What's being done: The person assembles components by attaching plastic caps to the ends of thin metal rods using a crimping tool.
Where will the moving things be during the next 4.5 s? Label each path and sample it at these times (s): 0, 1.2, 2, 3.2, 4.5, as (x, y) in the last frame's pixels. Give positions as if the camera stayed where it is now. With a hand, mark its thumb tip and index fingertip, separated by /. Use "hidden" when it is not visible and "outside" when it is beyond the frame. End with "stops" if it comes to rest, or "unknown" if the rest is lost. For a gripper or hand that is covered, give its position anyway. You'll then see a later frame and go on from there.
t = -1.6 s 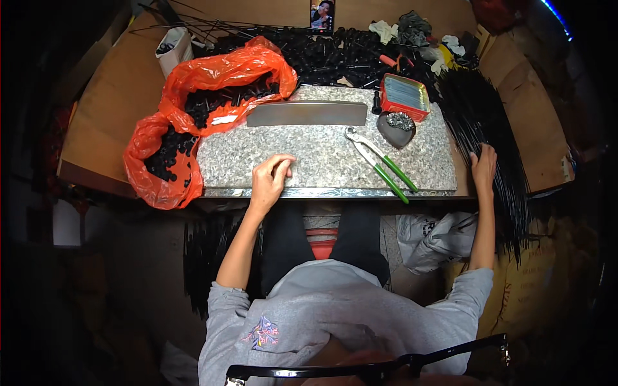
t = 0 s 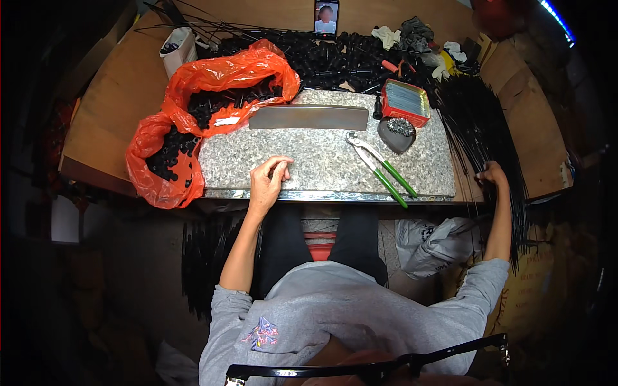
bundle of thin black metal rods: (483, 164) (497, 164) (540, 139) (307, 126) (311, 155)
right hand: (479, 168)/(484, 163) (498, 159)/(503, 160) (547, 153)/(544, 167) (354, 187)/(343, 192) (361, 183)/(352, 183)

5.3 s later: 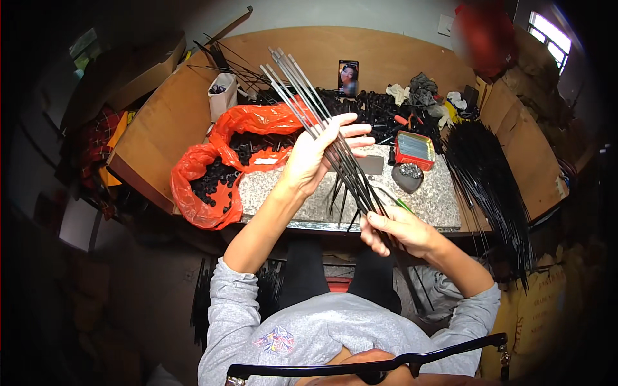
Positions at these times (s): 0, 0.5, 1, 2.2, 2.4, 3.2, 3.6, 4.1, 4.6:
bundle of thin black metal rods: (348, 169) (365, 176) (385, 146) (342, 201) (341, 205) (347, 202) (346, 201) (352, 201) (351, 199)
left hand: (335, 119)/(356, 116) (369, 129)/(395, 141) (341, 119)/(370, 120) (350, 241)/(355, 206) (339, 233)/(349, 203) (335, 232)/(339, 220) (336, 233)/(335, 220) (353, 244)/(360, 207) (347, 249)/(362, 206)
right hand: (370, 211)/(366, 226) (370, 183)/(343, 193) (383, 144)/(364, 150) (400, 214)/(400, 196) (363, 201)/(361, 187) (351, 192)/(355, 182) (343, 188)/(344, 181) (354, 188)/(356, 180) (424, 151)/(424, 147)

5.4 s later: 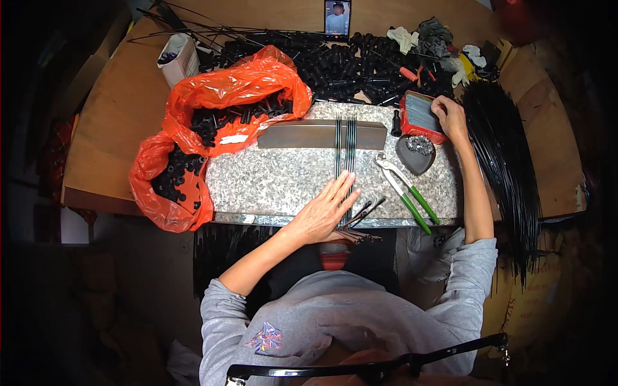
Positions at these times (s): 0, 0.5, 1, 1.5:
right hand: (433, 110)/(434, 108) (380, 125)/(375, 120) (379, 125)/(372, 120) (374, 121)/(368, 118)

